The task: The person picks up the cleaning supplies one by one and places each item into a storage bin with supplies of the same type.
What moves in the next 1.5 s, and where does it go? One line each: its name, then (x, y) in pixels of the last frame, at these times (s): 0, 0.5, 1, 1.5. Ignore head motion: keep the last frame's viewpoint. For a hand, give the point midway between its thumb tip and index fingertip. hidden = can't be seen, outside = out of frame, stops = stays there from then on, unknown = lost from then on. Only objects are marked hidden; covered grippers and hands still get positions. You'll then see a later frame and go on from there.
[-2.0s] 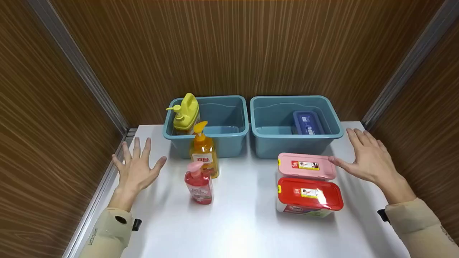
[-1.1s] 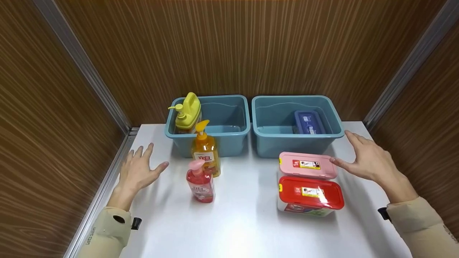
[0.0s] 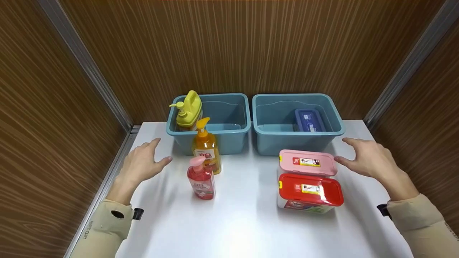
left hand: (168, 147) (177, 143) (185, 141) (194, 139)
right hand: (343, 148) (340, 149) (334, 148) (331, 149)

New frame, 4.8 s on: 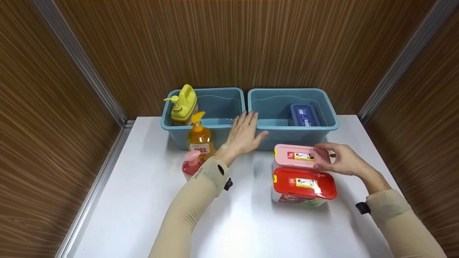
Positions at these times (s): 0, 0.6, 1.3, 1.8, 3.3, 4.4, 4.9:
pink-lidded laundry pod box: (302, 158) (302, 159) (302, 159) (303, 157) (301, 155) (303, 153) (307, 151)

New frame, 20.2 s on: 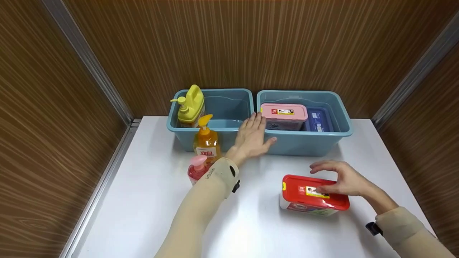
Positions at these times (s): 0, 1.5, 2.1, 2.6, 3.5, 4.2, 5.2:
red-lidded laundry pod box: (314, 196) (313, 195) (314, 195) (313, 195) (313, 195) (318, 190) (326, 177)
right hand: (316, 179) (320, 195) (319, 197) (318, 194) (320, 194) (326, 188) (336, 176)

